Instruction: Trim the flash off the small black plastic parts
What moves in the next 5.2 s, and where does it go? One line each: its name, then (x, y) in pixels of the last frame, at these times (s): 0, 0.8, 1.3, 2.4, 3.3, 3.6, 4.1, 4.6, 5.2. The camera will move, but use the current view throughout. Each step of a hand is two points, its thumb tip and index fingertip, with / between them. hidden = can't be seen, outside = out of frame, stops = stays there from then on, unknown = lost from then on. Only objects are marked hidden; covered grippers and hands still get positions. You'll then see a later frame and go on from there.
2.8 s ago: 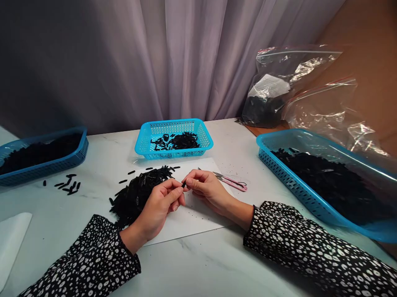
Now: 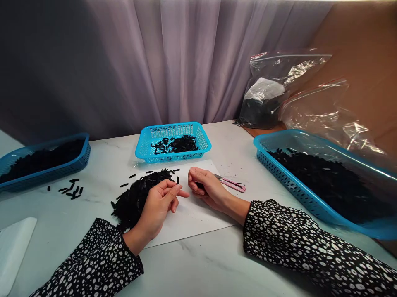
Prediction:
small black plastic part: (177, 180) (181, 187) (185, 178) (183, 180) (185, 180) (187, 179) (188, 178) (185, 179) hidden
left hand: (183, 184)/(179, 192) (185, 191)/(179, 196) (179, 185)/(174, 169) (172, 184)/(178, 185) (169, 192)/(172, 197) (181, 194)/(173, 203) (168, 165)/(167, 181) (172, 171)/(172, 180) (181, 182)/(174, 181)
right hand: (188, 169)/(191, 181) (180, 182)/(184, 187) (187, 175)/(184, 180) (185, 178)/(183, 178) (187, 178)/(184, 175) (188, 176)/(186, 175) (188, 175)/(186, 177) (187, 176)/(183, 173) (179, 182)/(182, 181)

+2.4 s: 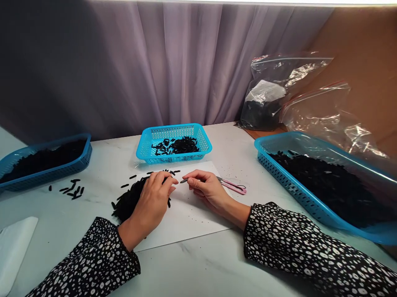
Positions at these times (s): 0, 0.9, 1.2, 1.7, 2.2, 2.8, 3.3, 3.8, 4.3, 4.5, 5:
handful of small black plastic parts: hidden hidden hidden (163, 187) (167, 188) (166, 189) (167, 191) (169, 193) (165, 188) (165, 189) (168, 190)
left hand: (173, 186)/(178, 186) (170, 193)/(173, 199) (181, 196)/(174, 205) (169, 167)/(167, 182) (172, 173)/(173, 181) (182, 183)/(174, 183) (176, 179)/(175, 182) (179, 179)/(179, 179) (179, 181)/(178, 176) (181, 181)/(175, 178) (185, 185)/(177, 186)
right hand: (186, 179)/(183, 179) (188, 180)/(184, 177) (189, 178)/(186, 177) (189, 176)/(187, 178) (187, 178)/(183, 174) (179, 183)/(183, 182) (185, 178)/(183, 179) (185, 179)/(183, 179) (187, 179)/(182, 177) (189, 179)/(187, 179) (182, 185)/(185, 188)

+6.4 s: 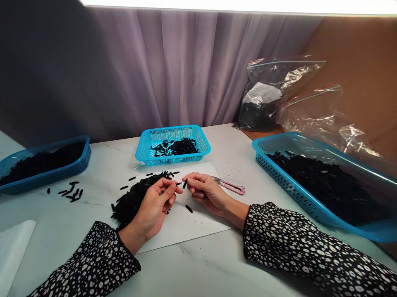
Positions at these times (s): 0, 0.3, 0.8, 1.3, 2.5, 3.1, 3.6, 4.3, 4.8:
left hand: (181, 183)/(176, 188) (181, 186)/(176, 187) (181, 186)/(175, 190) (186, 191)/(178, 193) (179, 184)/(178, 185) (179, 183)/(177, 189) (193, 212)/(193, 213) (180, 182)/(174, 194) (182, 185)/(177, 192)
right hand: (187, 180)/(183, 182) (187, 180)/(183, 182) (188, 174)/(188, 186) (186, 178)/(186, 187) (188, 176)/(191, 186) (184, 181)/(186, 184) (186, 180)/(188, 181) (187, 176)/(192, 182) (188, 178)/(189, 184)

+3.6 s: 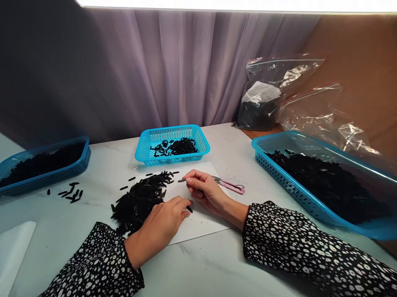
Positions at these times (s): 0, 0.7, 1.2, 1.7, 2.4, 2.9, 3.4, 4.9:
left hand: (192, 212)/(193, 213) (179, 182)/(174, 194) (182, 185)/(177, 191) (180, 188)/(179, 189) (181, 186)/(182, 185) (183, 187)/(180, 181) (182, 186)/(179, 180) (181, 187)/(178, 184)
right hand: (185, 180)/(187, 181) (186, 176)/(192, 181) (188, 178)/(189, 184) (185, 179)/(191, 185) (186, 180)/(183, 182) (186, 178)/(187, 183) (186, 180)/(184, 183) (180, 188)/(185, 190)

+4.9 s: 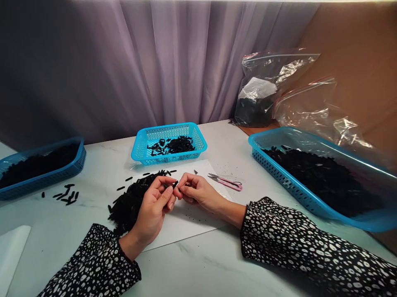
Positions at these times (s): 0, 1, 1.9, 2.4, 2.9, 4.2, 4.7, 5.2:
left hand: (177, 186)/(175, 184) (177, 186)/(175, 184) (176, 186)/(175, 184) (173, 184)/(172, 182) (181, 185)/(177, 189) (177, 183)/(175, 193) (176, 183)/(173, 179) (175, 185)/(172, 186)
right hand: (177, 188)/(182, 190) (177, 189)/(183, 191) (182, 190)/(182, 189) (175, 190)/(177, 188) (176, 184)/(181, 188) (174, 188)/(182, 189) (299, 142)/(299, 143) (172, 134)/(172, 131)

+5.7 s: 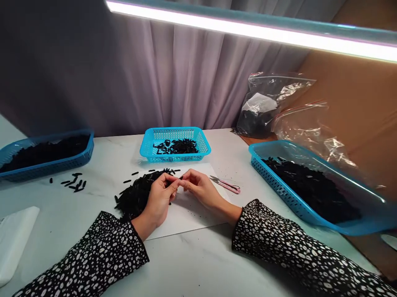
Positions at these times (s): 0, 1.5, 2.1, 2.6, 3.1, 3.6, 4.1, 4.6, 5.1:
small black plastic part: hidden hidden hidden hidden (174, 180) (179, 179) (183, 184) (187, 177) (183, 180)
left hand: (184, 179)/(176, 182) (186, 179)/(184, 172) (186, 178)/(183, 173) (186, 179)/(184, 173) (186, 181)/(183, 174) (185, 180)/(183, 168) (191, 186)/(186, 171) (185, 179)/(180, 173) (189, 180)/(180, 189)
right hand: (178, 181)/(182, 183) (189, 174)/(184, 173) (189, 175)/(184, 173) (189, 170)/(187, 178) (192, 171)/(186, 176) (190, 171)/(188, 180) (185, 178)/(186, 184) (190, 174)/(185, 176) (183, 178)/(185, 184)

